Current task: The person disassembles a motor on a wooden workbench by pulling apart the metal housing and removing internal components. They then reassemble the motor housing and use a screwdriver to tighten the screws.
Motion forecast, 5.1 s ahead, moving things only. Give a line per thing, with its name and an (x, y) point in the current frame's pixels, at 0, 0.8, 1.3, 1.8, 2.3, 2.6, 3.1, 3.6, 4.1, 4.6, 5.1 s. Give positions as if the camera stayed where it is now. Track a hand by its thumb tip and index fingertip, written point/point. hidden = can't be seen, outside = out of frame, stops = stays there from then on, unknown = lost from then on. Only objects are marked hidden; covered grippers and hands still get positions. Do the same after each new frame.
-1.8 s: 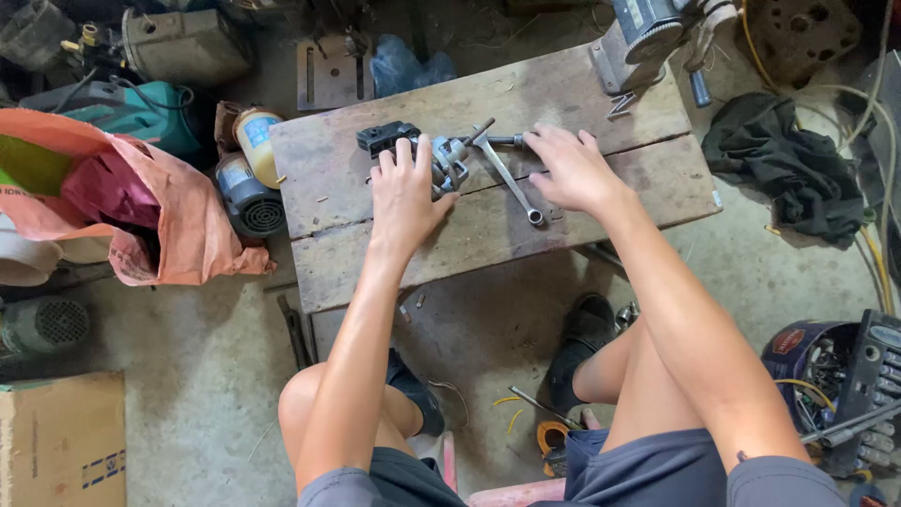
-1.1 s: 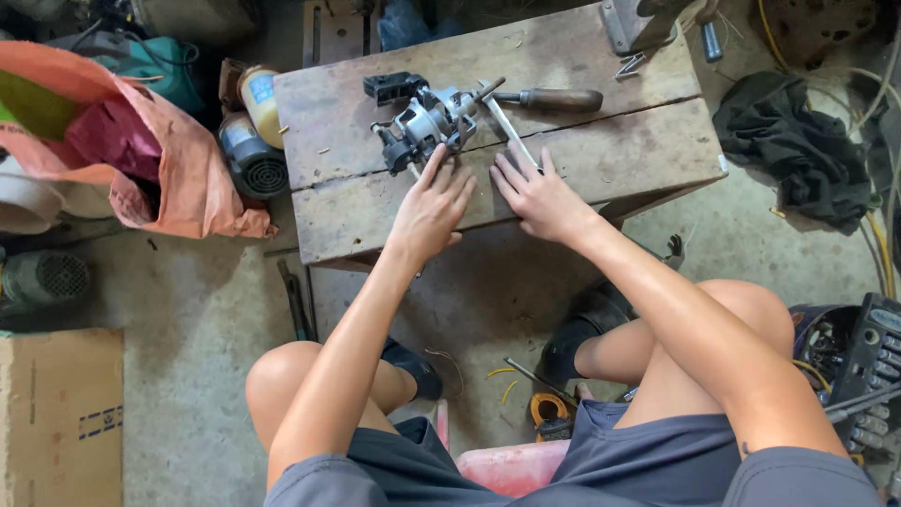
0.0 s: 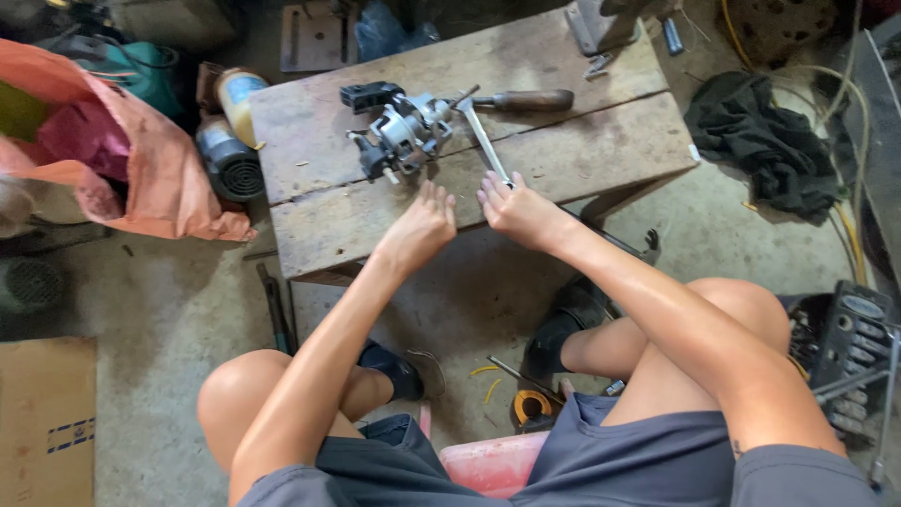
left hand: (438, 220)/(446, 193) (554, 204)/(568, 157) (547, 187)/(565, 155) (569, 200)/(572, 164) (565, 128)/(570, 89) (564, 123)/(569, 85) (544, 109)/(549, 74) (412, 146)/(407, 115) (408, 162)/(407, 131) (412, 164)/(381, 105) (430, 175)/(385, 109)
right hand: (501, 212)/(486, 190) (650, 142)/(676, 121) (660, 140)/(680, 138) (655, 139)/(681, 137) (609, 114)/(602, 79) (601, 99)/(596, 90) (582, 86)/(587, 81) (455, 152)/(455, 142) (463, 186)/(455, 168) (464, 146)/(468, 138) (445, 128)/(439, 97)

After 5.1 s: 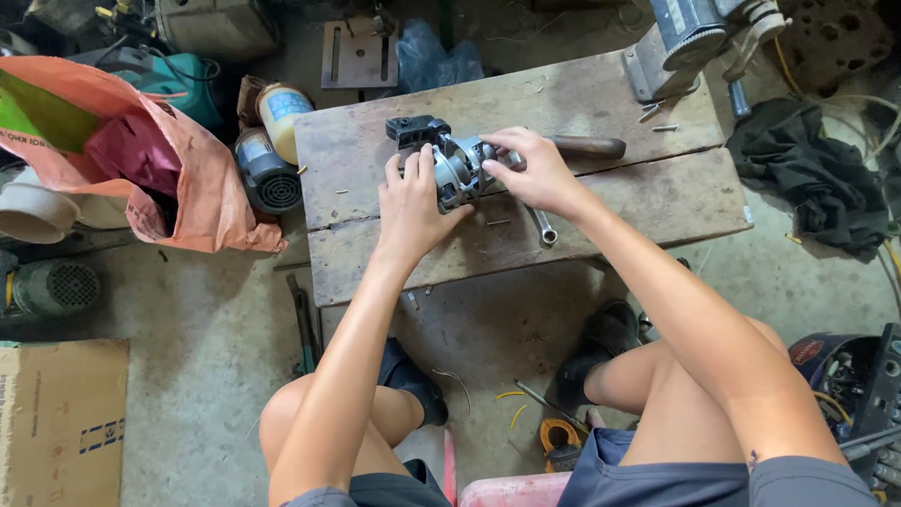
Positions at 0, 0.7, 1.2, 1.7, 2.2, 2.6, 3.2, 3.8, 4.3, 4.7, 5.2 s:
small metal electric motor with black bracket: (453, 166) (447, 148) (467, 162) (480, 166) (481, 156) (480, 161) (478, 173) (480, 166) (481, 169) (480, 162) (472, 163)
left hand: (466, 213)/(424, 144) (461, 186)/(412, 128) (487, 205)/(444, 131) (501, 215)/(425, 125) (478, 178)/(453, 137) (479, 189)/(454, 142) (490, 208)/(459, 166) (491, 205)/(461, 159) (490, 208)/(460, 162) (483, 184)/(457, 148) (476, 183)/(448, 147)
right hand: (486, 167)/(481, 134) (500, 127)/(506, 126) (495, 130)/(483, 128) (523, 120)/(506, 134) (526, 120)/(516, 102) (524, 127)/(510, 120) (524, 143)/(506, 124) (526, 142)/(514, 140) (540, 135)/(515, 142) (527, 125)/(507, 138) (514, 128)/(500, 132)

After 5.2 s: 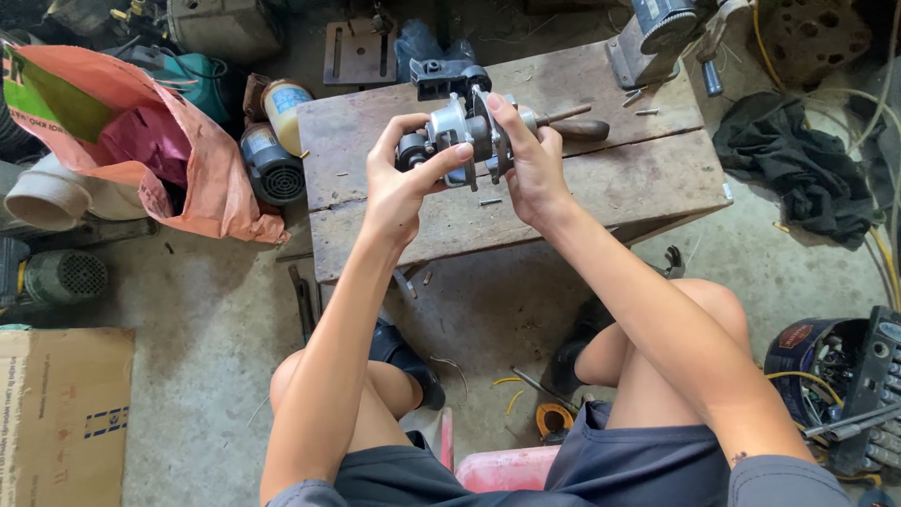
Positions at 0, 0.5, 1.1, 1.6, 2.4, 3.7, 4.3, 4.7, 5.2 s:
small metal electric motor with black bracket: (463, 137) (462, 136) (483, 130) (528, 139) (512, 149) (483, 164) (478, 168) (470, 167) (462, 172)
long metal screw: (490, 201) (490, 201) (490, 201) (490, 201) hidden (489, 177) (484, 177) (475, 176) (465, 175)
left hand: (465, 150)/(441, 123) (467, 154)/(441, 125) (434, 127)/(422, 103) (478, 189)/(477, 185) (462, 161)/(457, 156) (479, 185)/(480, 170) (485, 191)/(477, 172) (481, 184)/(474, 177) (466, 180)/(459, 177)
right hand: (500, 103)/(488, 112) (498, 105)/(486, 118) (525, 96)/(511, 124) (566, 103)/(557, 126) (551, 108)/(537, 130) (510, 124)/(504, 147) (500, 128)/(496, 146) (489, 131)/(483, 142) (476, 138)/(473, 158)

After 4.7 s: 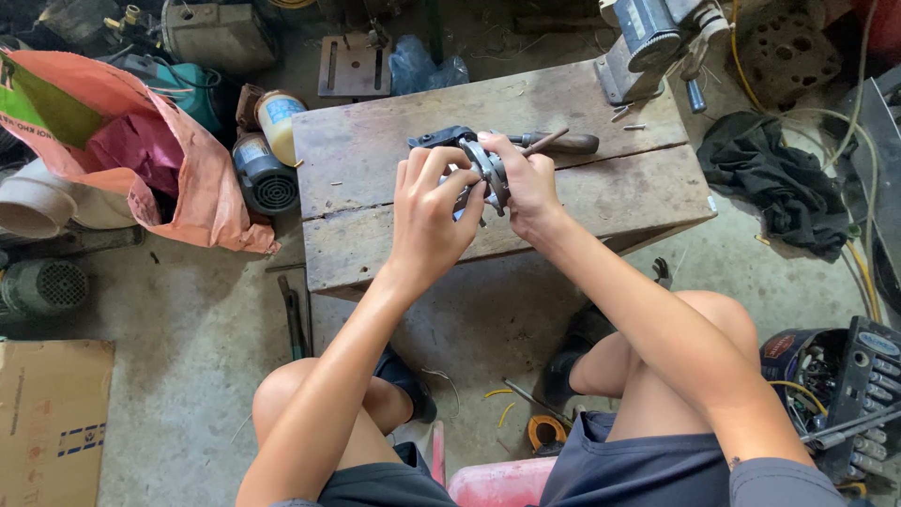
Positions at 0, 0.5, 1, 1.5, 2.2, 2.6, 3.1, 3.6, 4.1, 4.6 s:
small metal electric motor with black bracket: (469, 172) (461, 176) (466, 172) (465, 171) (467, 174) (467, 172) (471, 171) (472, 169) (462, 157) (461, 154)
left hand: (482, 188)/(476, 181) (467, 184)/(460, 181) (464, 183)/(451, 173) (460, 180)/(456, 175) (465, 183)/(460, 179) (465, 184)/(462, 182) (467, 164)/(457, 148) (429, 149)/(396, 153) (452, 156)/(455, 163) (445, 154)/(440, 160)
right hand: (488, 136)/(481, 148) (476, 143)/(472, 163) (496, 125)/(485, 150) (492, 127)/(480, 150) (481, 136)/(473, 152) (481, 135)/(476, 153) (490, 124)/(481, 139) (500, 107)/(493, 126) (503, 113)/(477, 119) (503, 108)/(473, 114)

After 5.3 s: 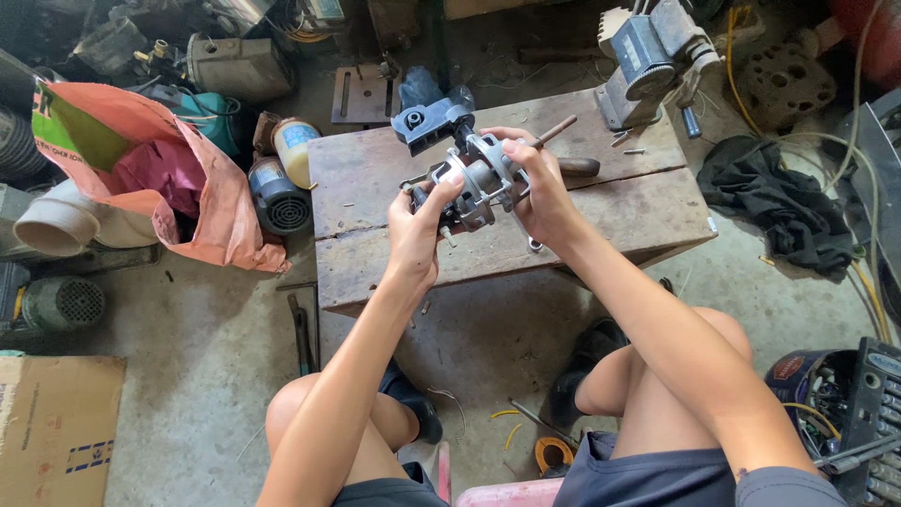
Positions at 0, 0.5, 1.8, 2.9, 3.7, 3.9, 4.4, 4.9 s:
small metal electric motor with black bracket: (469, 177) (474, 172) (431, 149) (432, 184) stops
wooden-handled screwdriver: (569, 166) (569, 166) (558, 159) (524, 180) (514, 182) (522, 190) (523, 210) (520, 213)
left hand: (453, 182)/(448, 181) (454, 175)/(448, 173) (423, 147)/(415, 159) (412, 193)/(430, 204) (480, 201)/(431, 142) (484, 215)/(427, 144) (477, 210)/(427, 147) (477, 210)/(428, 147)
right hand: (511, 145)/(484, 135) (527, 124)/(483, 127) (551, 169)/(575, 169) (523, 177)/(523, 194) (511, 199)/(523, 187) (523, 211)/(539, 191) (526, 225)/(541, 209) (520, 230)/(534, 217)

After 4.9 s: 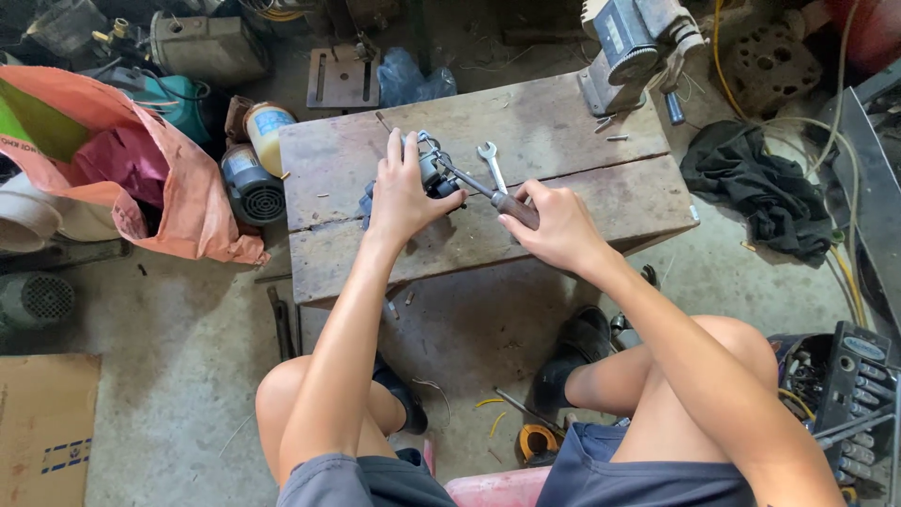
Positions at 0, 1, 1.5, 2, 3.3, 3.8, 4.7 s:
right hand: (505, 219)/(519, 205) (507, 217)/(522, 206) (492, 226)/(512, 214) (492, 224)/(515, 210) (490, 220)/(502, 233) stops

